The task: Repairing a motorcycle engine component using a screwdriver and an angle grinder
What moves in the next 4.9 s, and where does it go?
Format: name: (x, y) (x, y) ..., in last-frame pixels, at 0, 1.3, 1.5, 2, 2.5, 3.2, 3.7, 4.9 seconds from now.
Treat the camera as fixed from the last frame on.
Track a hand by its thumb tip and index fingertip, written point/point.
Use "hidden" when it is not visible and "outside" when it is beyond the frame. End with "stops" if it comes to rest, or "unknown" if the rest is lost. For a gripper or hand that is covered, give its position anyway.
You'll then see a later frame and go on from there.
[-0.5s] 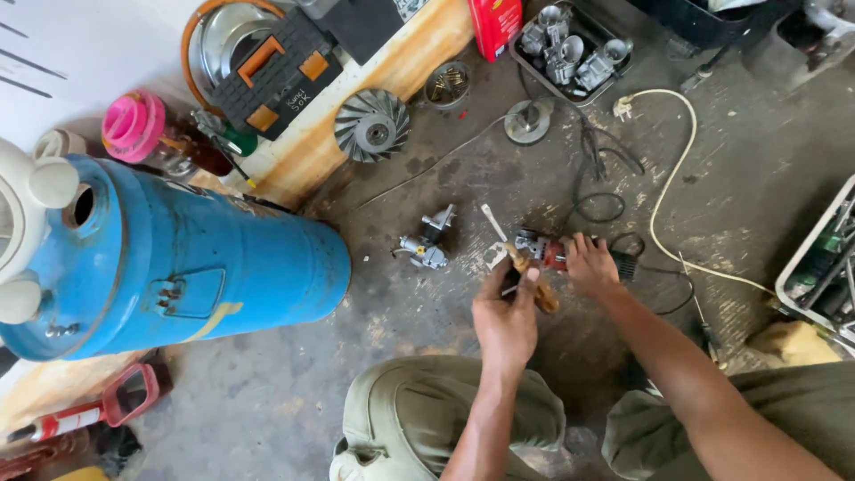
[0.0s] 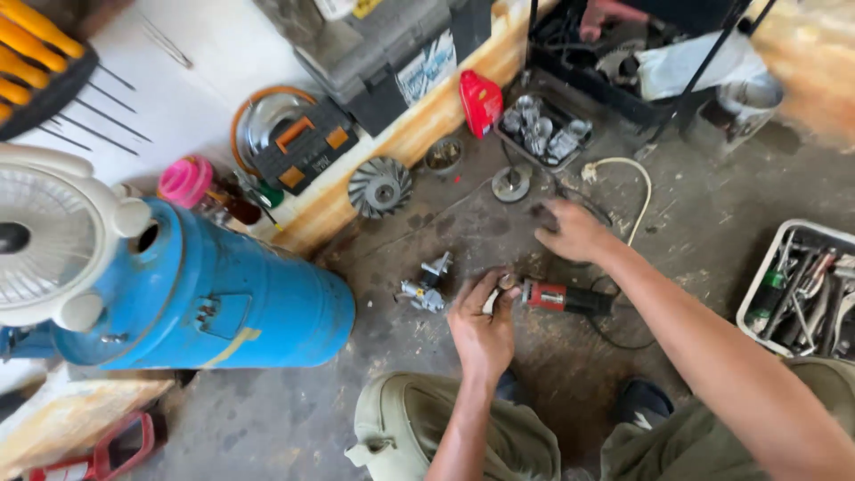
wooden-handled screwdriver: (497, 294) (534, 350) (536, 351) (528, 342) (523, 326) (526, 325) (517, 308) (479, 260)
left hand: (520, 291)/(513, 275) (517, 351)/(533, 324) (513, 357)/(535, 325) (525, 347)/(529, 321) (528, 358)/(523, 342) (527, 340)/(529, 326) (521, 314)/(520, 304) (439, 261)/(431, 269)
right hand: (541, 240)/(540, 225) (553, 429)/(553, 414) (552, 426)/(554, 414) (550, 361)/(545, 349) (579, 247)/(566, 294) (538, 271)/(533, 266) (544, 261)/(531, 260) (487, 279)/(487, 286)

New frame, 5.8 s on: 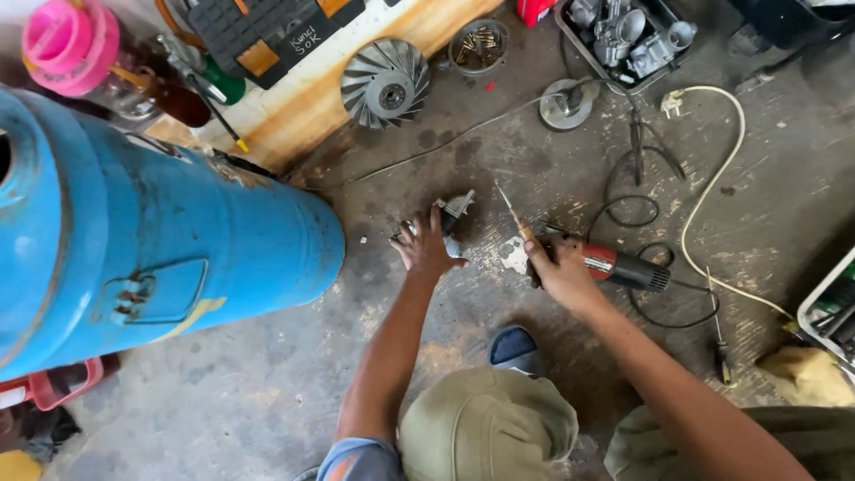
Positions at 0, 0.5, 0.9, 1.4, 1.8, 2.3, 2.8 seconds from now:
wooden-handled screwdriver: (524, 230) (537, 222) (742, 211) outside outside outside outside
carburetor with intake manifold: (445, 227) (449, 215) (671, 202) hidden outside outside outside
left hand: (463, 265)/(431, 207) (473, 245)/(437, 214) (623, 264)/(576, 166) outside outside (796, 326)/(737, 250) (754, 344)/(729, 275)
right hand: (535, 240)/(533, 261) (541, 237)/(541, 255) (704, 227)/(681, 240) outside outside (809, 464)/outside outside

